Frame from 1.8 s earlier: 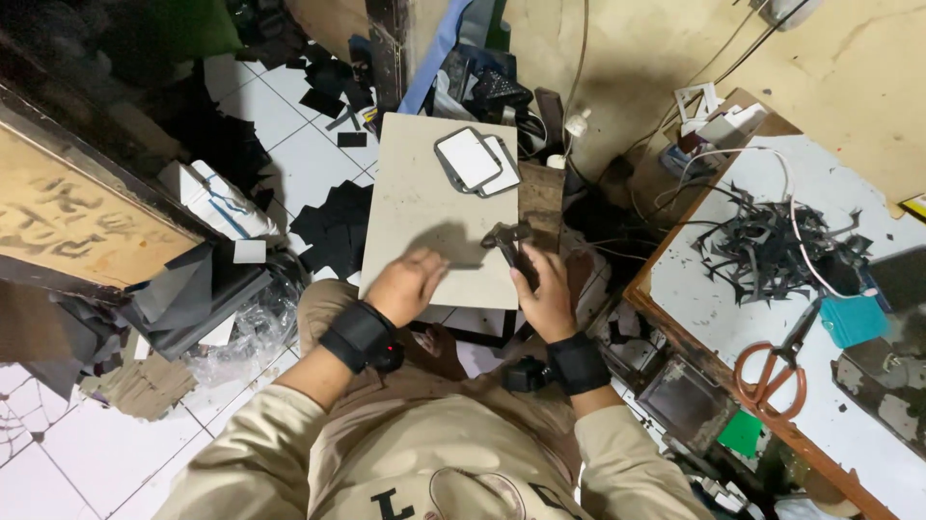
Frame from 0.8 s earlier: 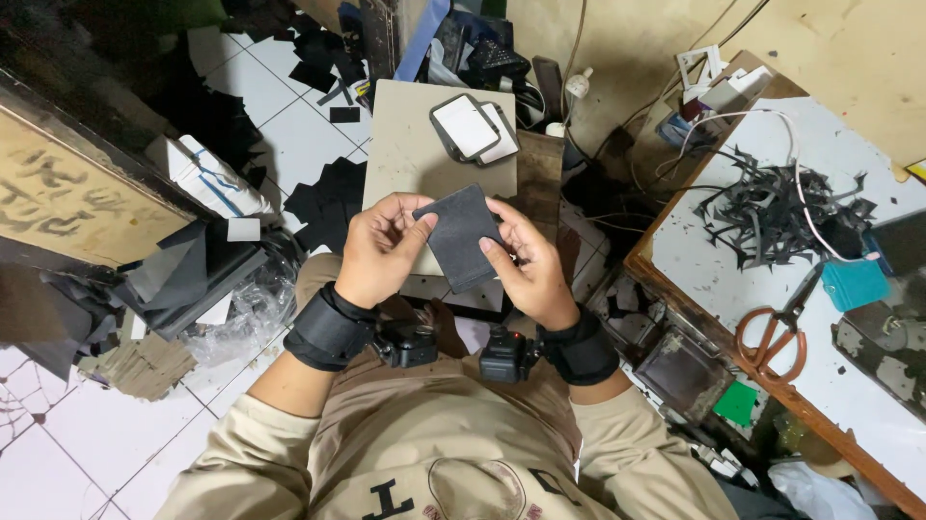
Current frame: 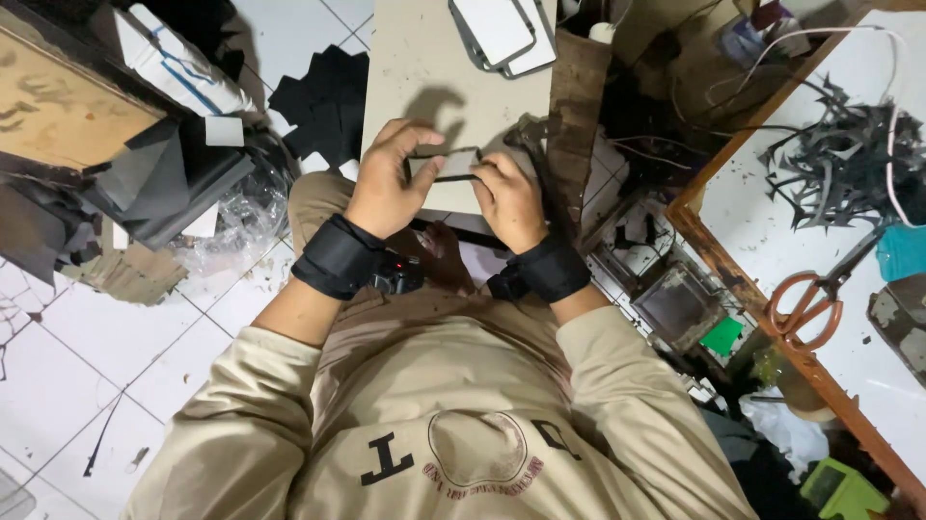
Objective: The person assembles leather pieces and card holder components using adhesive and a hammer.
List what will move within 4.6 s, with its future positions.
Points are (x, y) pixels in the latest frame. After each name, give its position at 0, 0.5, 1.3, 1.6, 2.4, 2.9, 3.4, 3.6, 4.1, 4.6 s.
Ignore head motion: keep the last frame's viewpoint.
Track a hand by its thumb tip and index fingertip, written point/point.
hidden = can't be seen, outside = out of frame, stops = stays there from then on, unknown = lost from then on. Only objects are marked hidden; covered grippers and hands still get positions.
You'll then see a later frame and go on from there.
black leather card holder with white backing: (444, 165) (439, 178) (438, 182) (436, 182) (436, 183) (437, 182) (428, 181) (429, 181) (428, 181) (435, 177)
left hand: (436, 159)/(436, 135) (452, 213)/(460, 174) (452, 215)/(456, 179) (449, 216)/(456, 179) (452, 216)/(456, 179) (452, 214)/(456, 181) (453, 217)/(456, 200) (454, 217)/(460, 205) (454, 215)/(453, 205) (446, 215)/(452, 200)
right hand: (474, 185)/(473, 168) (469, 196)/(474, 183) (473, 200)/(471, 191) (473, 202)/(465, 197) (465, 209)/(468, 207) (466, 210)/(470, 205) (462, 213)/(465, 202) (466, 212)/(468, 208) (466, 208)/(468, 205) (461, 215)/(467, 208)

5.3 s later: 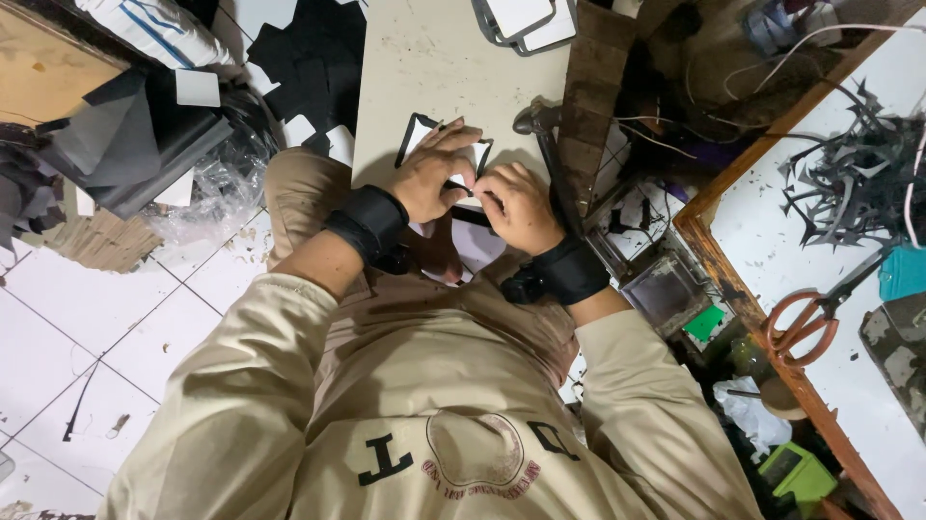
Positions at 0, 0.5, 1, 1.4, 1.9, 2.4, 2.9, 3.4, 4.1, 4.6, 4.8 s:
hammer: (551, 160) (551, 160) (551, 160) (551, 160) (551, 160) (551, 160) (551, 160) (551, 160) (556, 158) (548, 188) (519, 211)
left hand: (460, 196)/(467, 184) (459, 198)/(463, 183) (459, 198)/(463, 178) (461, 198)/(464, 181) (462, 200)/(462, 181) (464, 199)/(464, 183) (464, 199)/(463, 183) (465, 198)/(461, 184) (464, 194)/(460, 181) (456, 185)/(459, 179) (451, 180)/(462, 171)
right hand: (481, 192)/(480, 190) (476, 195)/(475, 189) (481, 202)/(478, 198) (483, 197)/(480, 195) (478, 199)/(474, 187) (479, 195)/(477, 192) (481, 193)/(478, 188) (485, 184)/(484, 182) (543, 166)/(571, 141) (541, 188)/(547, 172) (515, 215)/(514, 189)

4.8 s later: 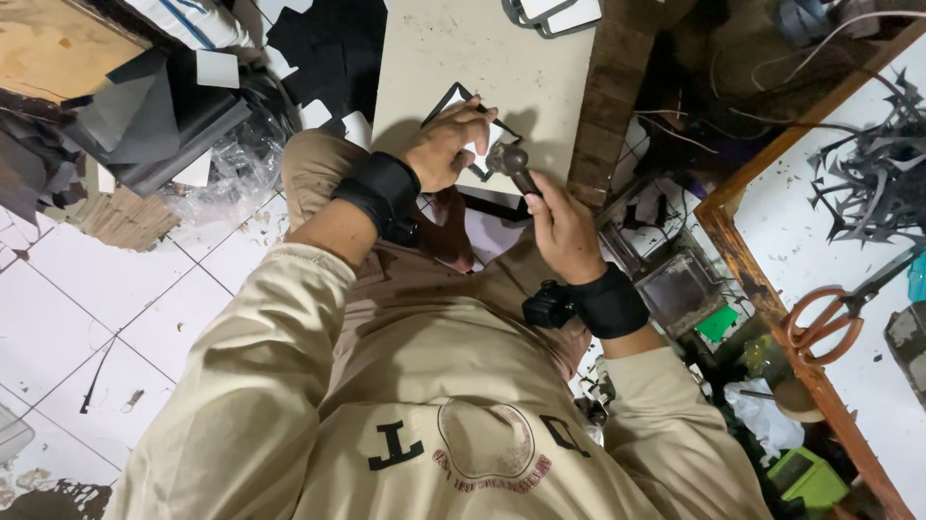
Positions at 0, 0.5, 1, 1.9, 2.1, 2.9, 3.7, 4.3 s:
black leather card holder with white backing: (472, 131) (474, 129) (478, 131) (525, 140) (552, 156) (568, 260) (564, 282) (557, 194)
hammer: (534, 194) (529, 197) (528, 195) (591, 157) (591, 146) stops
left hand: (466, 162)/(478, 153) (466, 154)/(482, 147) (468, 154)/(483, 150) (512, 137)/(498, 124) (543, 137)/(532, 124) (516, 200)/(517, 205) (482, 244)/(487, 235) (543, 204)/(552, 184)
right hand: (530, 196)/(531, 170) (527, 203)/(529, 171) (532, 198)/(528, 164) (591, 156)/(605, 133) (604, 164)/(590, 151) (605, 262)/(602, 277) (607, 282)/(603, 300) (574, 209)/(574, 200)

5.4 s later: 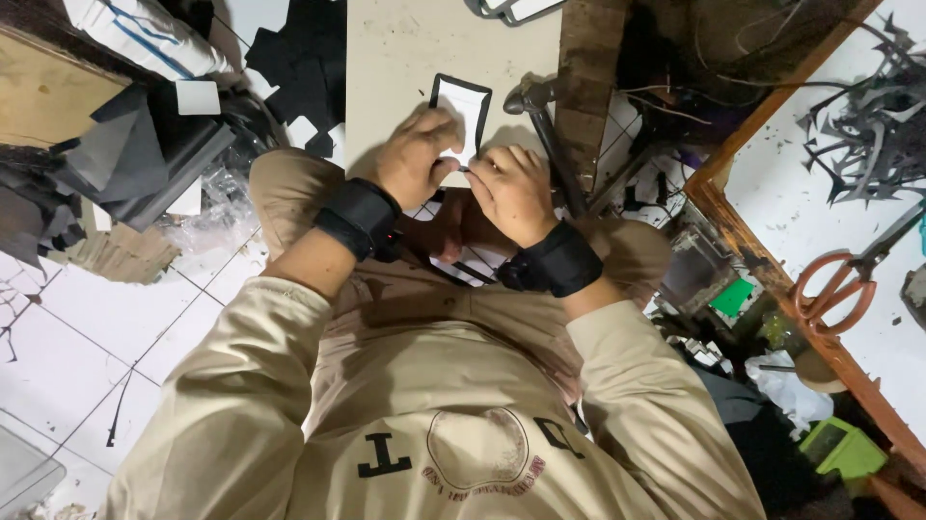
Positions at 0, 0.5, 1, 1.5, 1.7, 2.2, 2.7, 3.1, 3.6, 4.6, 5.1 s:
left hand: (452, 167)/(456, 147) (454, 164)/(457, 148) (451, 164)/(455, 150) (456, 172)/(461, 164) (456, 173)/(460, 166) (458, 175)/(462, 158) (466, 186)/(468, 170) (457, 187)/(466, 171) (449, 187)/(460, 175) (461, 172)/(464, 137) (445, 165)/(441, 127)
right hand: (469, 176)/(473, 169) (473, 176)/(477, 174) (466, 167)/(471, 160) (471, 173)/(474, 170) (474, 171)/(477, 168) (474, 169)/(474, 162) (483, 187)/(473, 166) (474, 197)/(474, 178) (464, 196)/(457, 170) (467, 165)/(468, 148) (454, 170)/(459, 164)

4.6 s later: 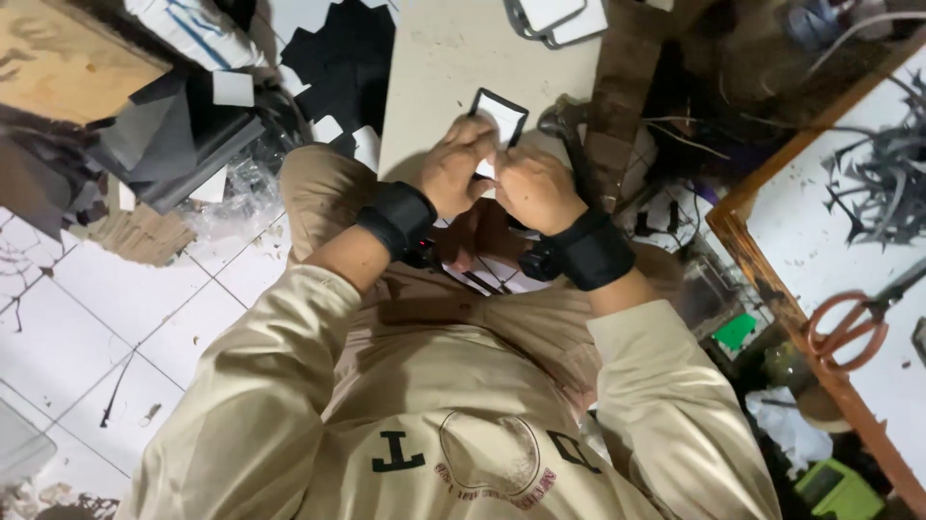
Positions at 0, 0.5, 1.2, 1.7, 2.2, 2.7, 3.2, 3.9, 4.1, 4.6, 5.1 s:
left hand: (492, 189)/(498, 156) (476, 182)/(476, 145) (476, 187)/(480, 156) (481, 189)/(485, 152) (480, 187)/(483, 151) (480, 186)/(483, 153) (482, 184)/(482, 151) (486, 180)/(485, 147) (488, 178)/(485, 146) (488, 177)/(483, 150) (486, 176)/(479, 156)
right hand: (500, 183)/(501, 167) (488, 188)/(493, 182) (496, 189)/(499, 185) (497, 189)/(499, 176) (499, 184)/(503, 179) (501, 182)/(503, 176) (502, 178)/(503, 173) (507, 171)/(506, 170) (506, 171)/(506, 169) (505, 167)/(509, 153) (571, 139)/(587, 105)

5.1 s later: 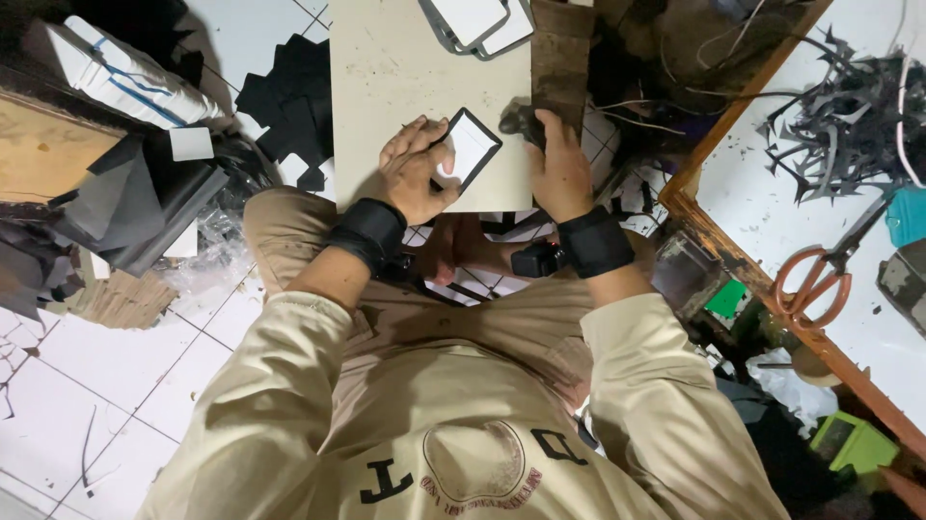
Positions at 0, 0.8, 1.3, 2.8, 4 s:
black leather card holder with white backing: (462, 150) (458, 154) (464, 148) (448, 143) (453, 132)
hammer: (546, 153) (503, 189) (486, 217) (544, 177) (500, 115)
left hand: (453, 191)/(443, 172) (447, 187)/(445, 171) (439, 177)/(448, 171) (452, 149)/(455, 111) (445, 170)/(452, 128)
right hand: (529, 145)/(539, 112) (488, 179)/(490, 148) (476, 205)/(476, 176) (538, 169)/(536, 150) (495, 105)/(496, 84)

